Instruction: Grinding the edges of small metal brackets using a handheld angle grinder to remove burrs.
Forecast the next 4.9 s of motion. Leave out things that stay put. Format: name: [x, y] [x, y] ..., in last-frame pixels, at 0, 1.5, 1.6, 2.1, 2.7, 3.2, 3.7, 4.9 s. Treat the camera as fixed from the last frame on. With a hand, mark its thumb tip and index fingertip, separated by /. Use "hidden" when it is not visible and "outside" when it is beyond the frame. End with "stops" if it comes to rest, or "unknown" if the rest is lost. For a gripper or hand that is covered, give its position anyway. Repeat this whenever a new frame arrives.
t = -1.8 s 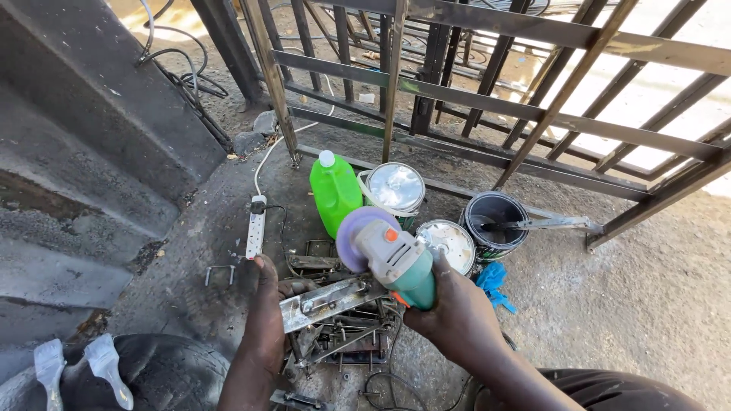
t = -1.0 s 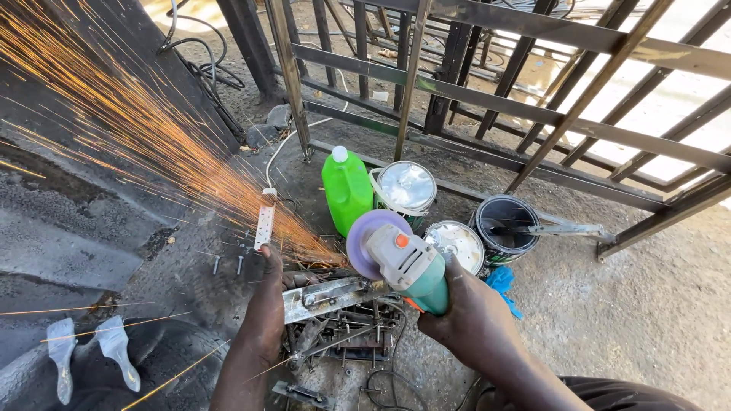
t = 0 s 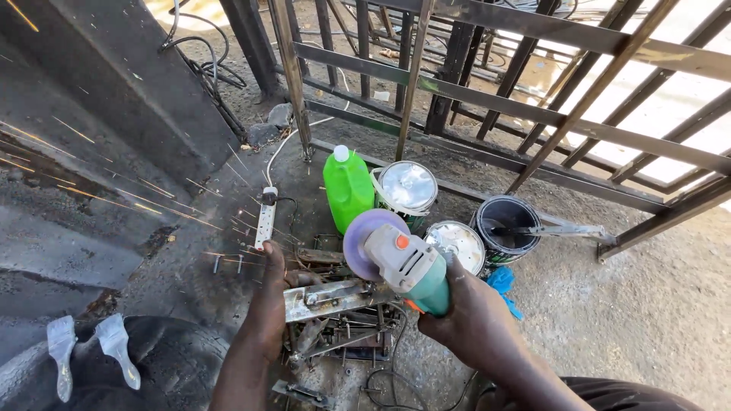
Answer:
teal and grey angle grinder: [404, 263] [417, 259] [424, 256] [420, 278] [387, 300] [331, 368] [309, 354] [259, 382]
metal bracket with bolts: [329, 298] [321, 270] [323, 269] [314, 256] [210, 322] [209, 406] [191, 382] [203, 384]
left hand: [265, 246]/[279, 241] [250, 246]/[262, 243] [250, 245]/[262, 244] [266, 240]/[278, 241] [138, 310]/[167, 313] outside [161, 405]/[194, 403] outside/[201, 406]
right hand: [426, 322]/[434, 279] [427, 318]/[436, 279] [425, 312]/[430, 274] [417, 322]/[416, 299] [387, 333]/[387, 326] [343, 401]/[340, 377] [310, 381]/[315, 364] outside/[269, 375]

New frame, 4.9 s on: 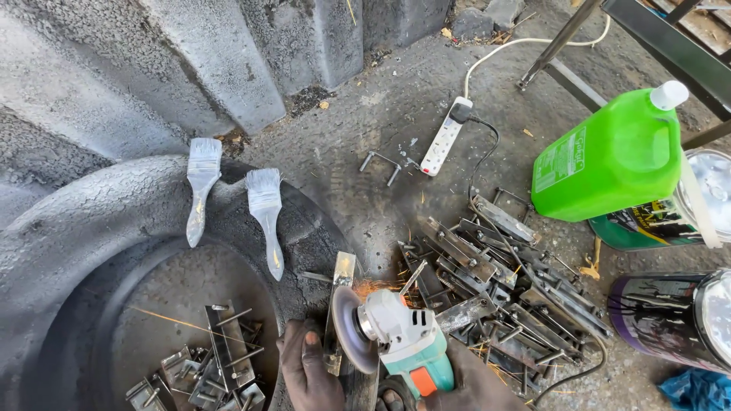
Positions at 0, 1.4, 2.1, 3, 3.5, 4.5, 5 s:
teal and grey angle grinder: [405, 342] [397, 349] [396, 334] [395, 329] [399, 331] [455, 327] [428, 338]
left hand: [313, 336]/[327, 332] [310, 347]/[304, 339] [309, 339]/[306, 325] [309, 341]/[302, 328] [309, 343]/[301, 333] [352, 340]/[340, 334] [327, 345]/[325, 319]
right hand: [417, 399]/[415, 339] [401, 401]/[395, 350] [407, 388]/[403, 353] [410, 386]/[396, 345] [423, 385]/[398, 349] [472, 376]/[467, 332] unknown

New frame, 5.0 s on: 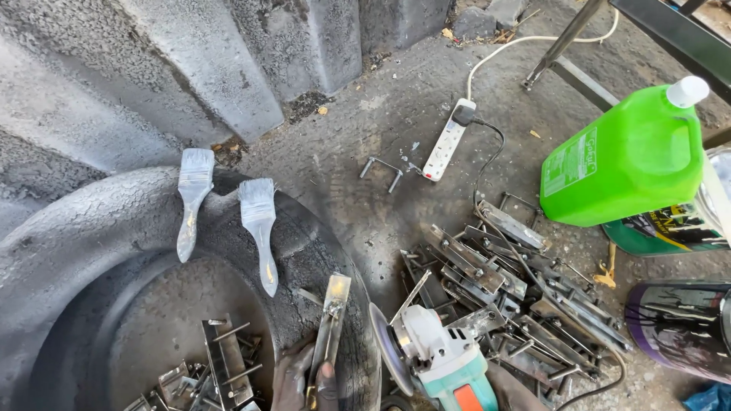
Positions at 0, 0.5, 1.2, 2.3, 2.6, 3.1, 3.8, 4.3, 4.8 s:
teal and grey angle grinder: [435, 352] [404, 364] [402, 355] [399, 344] [397, 352] [395, 344] [391, 342] [392, 342] [451, 360]
left hand: [328, 363]/[327, 334] [320, 366]/[321, 338] [303, 361]/[325, 352] [295, 356]/[318, 354] [296, 355]/[316, 355] [297, 352]/[318, 354] [299, 354]/[314, 344] [298, 354]/[312, 349] [296, 355]/[316, 363]

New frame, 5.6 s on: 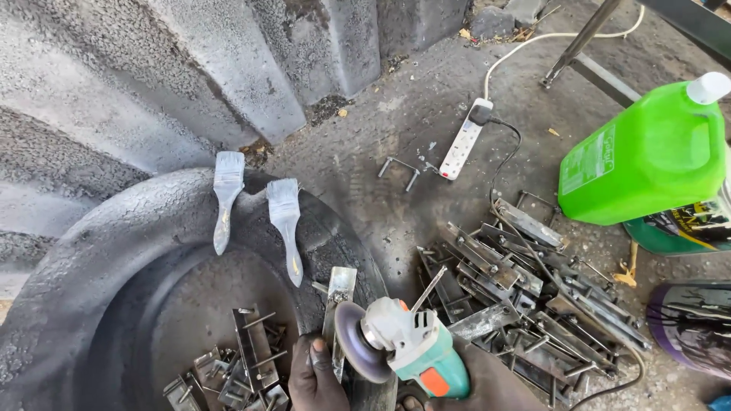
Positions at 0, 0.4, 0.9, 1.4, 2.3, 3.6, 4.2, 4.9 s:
teal and grey angle grinder: [413, 344] [405, 333] [403, 328] [408, 330] [402, 326] [405, 328] [410, 337] [406, 328]
left hand: [315, 344]/[332, 354] [320, 342]/[329, 362] [317, 339]/[332, 348] [320, 340]/[336, 348] [317, 340]/[331, 339] [314, 343]/[327, 348] [314, 345]/[327, 332] [320, 345]/[335, 337]
right hand: [428, 399]/[419, 344] [425, 383]/[414, 347] [418, 385]/[414, 346] [418, 381]/[410, 342] [414, 386]/[404, 338] [430, 389]/[419, 357] [430, 391]/[421, 342] [432, 384]/[426, 332]

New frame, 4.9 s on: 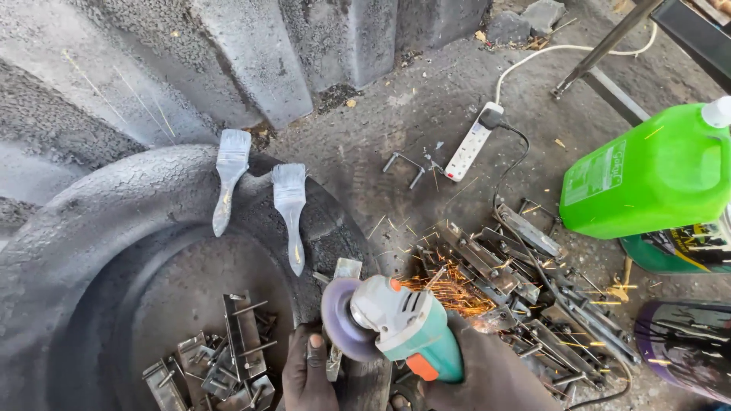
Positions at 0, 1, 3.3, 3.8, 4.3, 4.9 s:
teal and grey angle grinder: [405, 325] [410, 338] hidden hidden outside outside
metal bracket with bolts: hidden hidden [478, 260] [479, 261] [493, 250] [687, 341]
left hand: [314, 336]/[329, 329] [301, 347]/[313, 335] [422, 305]/[409, 279] [470, 251]/[465, 287] [523, 234]/[521, 247] outside
right hand: [430, 383]/[425, 331] [418, 394]/[430, 333] unknown

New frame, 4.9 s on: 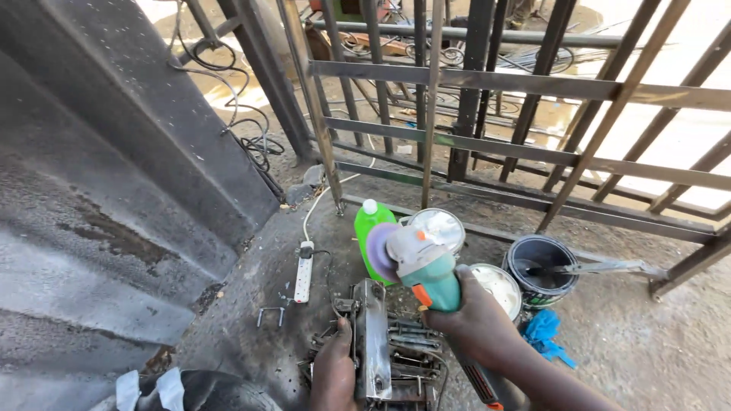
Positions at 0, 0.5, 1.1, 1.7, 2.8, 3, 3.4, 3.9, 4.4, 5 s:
teal and grey angle grinder: [419, 263] [413, 272] [416, 269] [410, 271] [415, 273] [415, 270] [414, 279] [415, 281] [408, 284] [386, 330]
metal bracket with bolts: [373, 339] [375, 337] [373, 333] [370, 338] [368, 332] [371, 335] [365, 336] [366, 339] [363, 335] [325, 298]
left hand: [343, 315]/[368, 333] [346, 301]/[366, 307] [343, 303]/[374, 317] [312, 295]/[331, 303] [315, 294]/[337, 311] [324, 296]/[348, 336] [313, 297]/[351, 316] [314, 298]/[340, 312] [294, 302]/[349, 298] [260, 314]/[319, 295]
right hand: [424, 317]/[442, 282] [421, 322]/[441, 286] [427, 322]/[445, 287] [428, 327]/[439, 288] [431, 323]/[446, 282] [432, 320]/[445, 285] [437, 328]/[443, 287] [438, 328]/[443, 291] [427, 338]/[433, 296] [411, 380]/[412, 319]

